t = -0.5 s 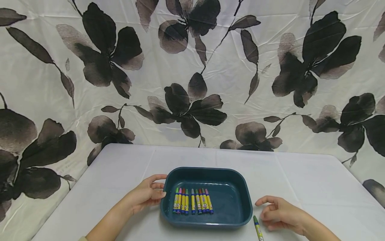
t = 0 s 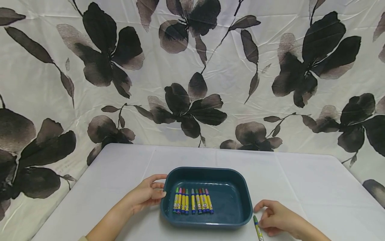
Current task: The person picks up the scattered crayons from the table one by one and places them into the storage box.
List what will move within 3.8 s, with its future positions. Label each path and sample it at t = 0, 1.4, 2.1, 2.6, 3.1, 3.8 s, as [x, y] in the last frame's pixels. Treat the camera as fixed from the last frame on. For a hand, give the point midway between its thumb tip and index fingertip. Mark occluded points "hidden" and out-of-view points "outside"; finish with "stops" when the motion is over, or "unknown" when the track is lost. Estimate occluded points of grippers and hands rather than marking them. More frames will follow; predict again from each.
green crayon with yellow wrapper: [258, 229] [262, 228] [265, 210] [264, 197] [257, 189] [243, 185]
right hand: [250, 217] [249, 219] [253, 198] [251, 186] [245, 180] [234, 176]

